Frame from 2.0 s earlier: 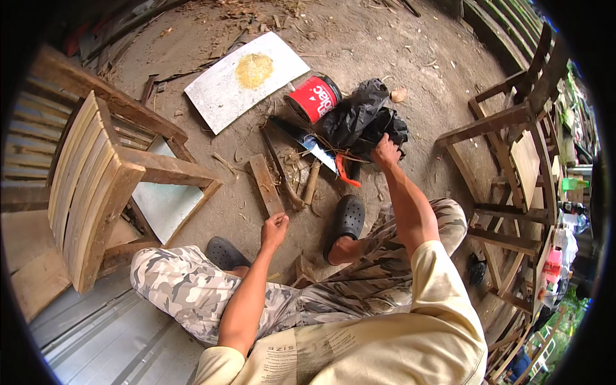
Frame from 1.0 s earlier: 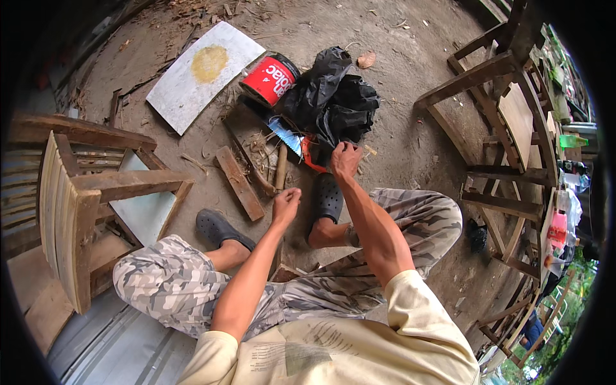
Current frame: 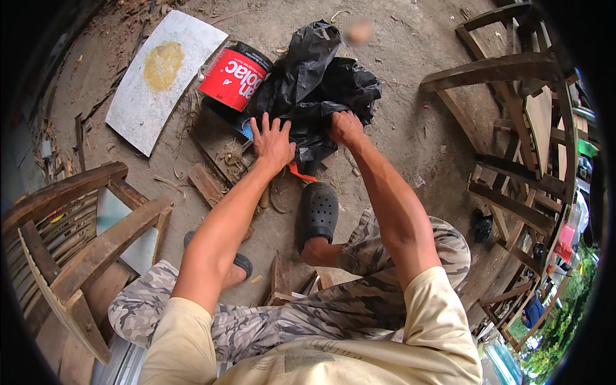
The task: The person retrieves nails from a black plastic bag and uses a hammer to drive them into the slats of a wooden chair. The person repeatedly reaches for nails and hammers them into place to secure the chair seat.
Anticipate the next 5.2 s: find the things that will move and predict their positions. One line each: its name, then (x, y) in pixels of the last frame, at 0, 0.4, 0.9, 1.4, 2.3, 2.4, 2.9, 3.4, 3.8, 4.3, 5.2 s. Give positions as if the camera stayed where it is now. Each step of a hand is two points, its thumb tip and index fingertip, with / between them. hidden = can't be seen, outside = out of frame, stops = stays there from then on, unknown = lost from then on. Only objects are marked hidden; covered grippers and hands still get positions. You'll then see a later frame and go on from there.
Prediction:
black plastic bag: (348, 91) (349, 90) (332, 103) (386, 118) (264, 224) (255, 233) (261, 227) (259, 232) (267, 247) (267, 262) (288, 218)
left hand: (294, 143)/(287, 123) (292, 134)/(282, 105) (309, 122)/(303, 120) (328, 151)/(319, 129) (247, 218)/(235, 202) (246, 214)/(236, 202) (240, 213)/(244, 206) (225, 210)/(242, 205) (213, 209)/(243, 199) (238, 214)/(262, 199) (241, 214)/(273, 195)
right hand: (332, 125)/(333, 123) (334, 120)/(328, 113) (341, 90)/(358, 76) (387, 70)/(385, 78) (280, 179)/(287, 164) (254, 206)/(255, 195) (296, 205)/(286, 197) (298, 203)/(294, 205) (319, 218)/(309, 218) (315, 255)/(305, 255) (278, 218)/(274, 201)

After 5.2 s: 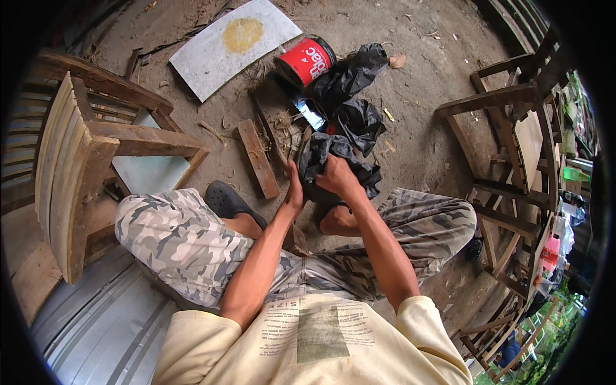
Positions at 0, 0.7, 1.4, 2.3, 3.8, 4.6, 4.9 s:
black plastic bag: (335, 166) (305, 161) (320, 152) (390, 147) stops
large black plastic bag: (349, 75) (349, 75) (349, 75) (354, 76) (309, 143) (399, 68) (380, 63)
left hand: (287, 162)/(313, 159) (281, 150)/(300, 145) (289, 141)/(309, 137) (320, 120)/(318, 123) (266, 133)/(265, 125) (283, 130)/(277, 126) (279, 139)/(276, 138)
right hand: (319, 172)/(319, 157) (329, 171)/(318, 159) (329, 179)/(336, 161) (363, 60)/(384, 53) (343, 128)/(344, 125) (429, 84)/(444, 90) (294, 86)/(323, 61)

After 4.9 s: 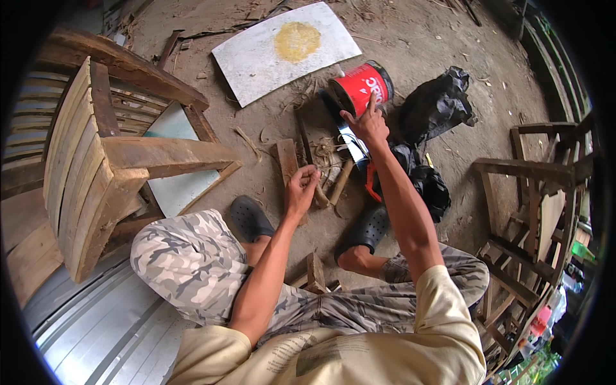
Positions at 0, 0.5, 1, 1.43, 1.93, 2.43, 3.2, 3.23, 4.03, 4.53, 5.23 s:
black plastic bag of nails: (402, 160) (402, 160) (402, 160) (402, 160) (392, 161) (392, 156) (384, 155) stops
left hand: (319, 172)/(314, 167) (317, 171)/(312, 166) (316, 176)/(312, 172) (320, 175)/(316, 171) (380, 177)/(368, 173) (379, 150)/(380, 142) (371, 171)/(368, 145) (372, 169)/(369, 144) (383, 129)/(382, 135) (376, 143)/(378, 142) (378, 146)/(378, 148)
right hand: (344, 114)/(378, 92) (379, 102)/(387, 83) (376, 107)/(381, 86) (396, 118)/(394, 129) (378, 185)/(377, 178) (404, 155)/(401, 146) (386, 165)/(387, 154) (385, 165)/(386, 156) (380, 164)/(376, 160) (390, 160)/(389, 154) (389, 153)/(382, 151)

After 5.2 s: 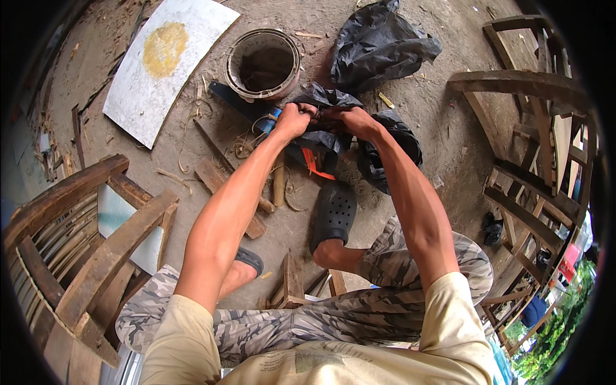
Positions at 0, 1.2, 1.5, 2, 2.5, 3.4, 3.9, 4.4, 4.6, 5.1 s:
claw hammer: (279, 179) (279, 179) (279, 179) (279, 179) (281, 172) (278, 186) (113, 262) (48, 285) (43, 286) (50, 292)
small nail: hidden hidden hidden (297, 135) (241, 203) (152, 295) (114, 343) hidden hidden hidden
left hand: (314, 111)/(316, 113) (315, 110)/(315, 112) (323, 105)/(319, 109) (293, 136)/(296, 136) (233, 205)/(237, 199) (225, 207)/(229, 209) (113, 344)/(112, 340) (105, 346)/(107, 341) (105, 344)/(107, 339) (110, 346)/(111, 343)
right hand: (330, 116)/(322, 115) (333, 111)/(330, 112) (331, 110)/(324, 110) (301, 127)/(299, 123) (275, 172)/(287, 157) (282, 198)/(292, 197) (123, 251)/(125, 230) (60, 266)/(54, 243) (58, 259)/(52, 242) (61, 264)/(57, 246)

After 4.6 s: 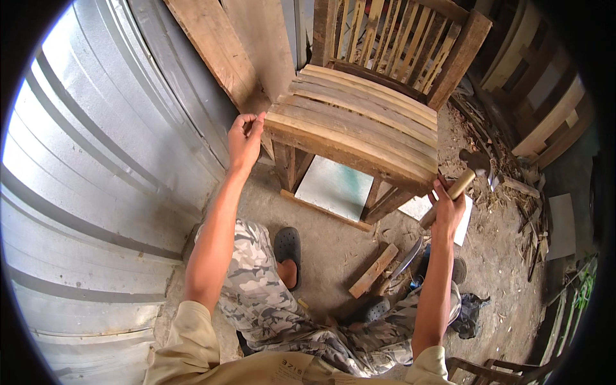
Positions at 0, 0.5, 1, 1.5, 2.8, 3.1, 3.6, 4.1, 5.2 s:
claw hammer: (459, 185) (456, 188) (457, 186) (456, 202) (467, 202) (468, 203) (465, 201) stops
small nail: hidden hidden hidden (422, 159) (431, 170) stops
left hand: (260, 117)/(259, 119) (256, 123)/(255, 125) (253, 120)/(250, 120) (414, 161)/(413, 155) (424, 175)/(426, 155) (425, 173)/(424, 152) stops
right hand: (438, 182)/(445, 183) (440, 189)/(446, 190) (440, 181)/(443, 186) (438, 195)/(439, 192) (439, 209)/(441, 209) (440, 214)/(441, 216) (438, 212)/(443, 211) (443, 214)/(450, 211) (445, 214)/(449, 208)

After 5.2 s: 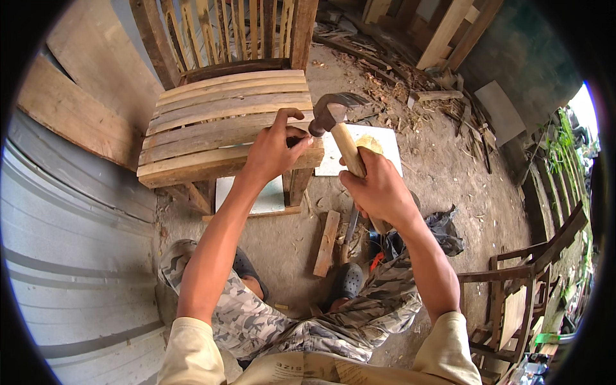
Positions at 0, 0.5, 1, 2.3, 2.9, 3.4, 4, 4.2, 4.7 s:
claw hammer: (349, 152) (344, 153) (346, 149) (337, 144) (348, 146) (343, 154) (350, 132) (344, 131) (353, 134)
pale wooden seat slat: (226, 155) (226, 155) (226, 155) (226, 155) (226, 155) (226, 155) (247, 149) (235, 151) (240, 151)
left hand: (311, 140)/(298, 118) (310, 140)/(297, 119) (280, 119)/(282, 104) (282, 121)/(280, 102) (286, 119)/(283, 102) (283, 120)/(279, 101) (166, 138)/(160, 133) (142, 172)/(141, 167) (154, 169)/(154, 166)
right hand: (347, 171)/(350, 162) (345, 172)/(349, 164) (333, 167)/(349, 171) (335, 169)/(347, 164) (338, 172)/(349, 165) (339, 181)/(347, 175) (334, 138)/(344, 133) (327, 136)/(335, 132) (334, 138)/(343, 135)

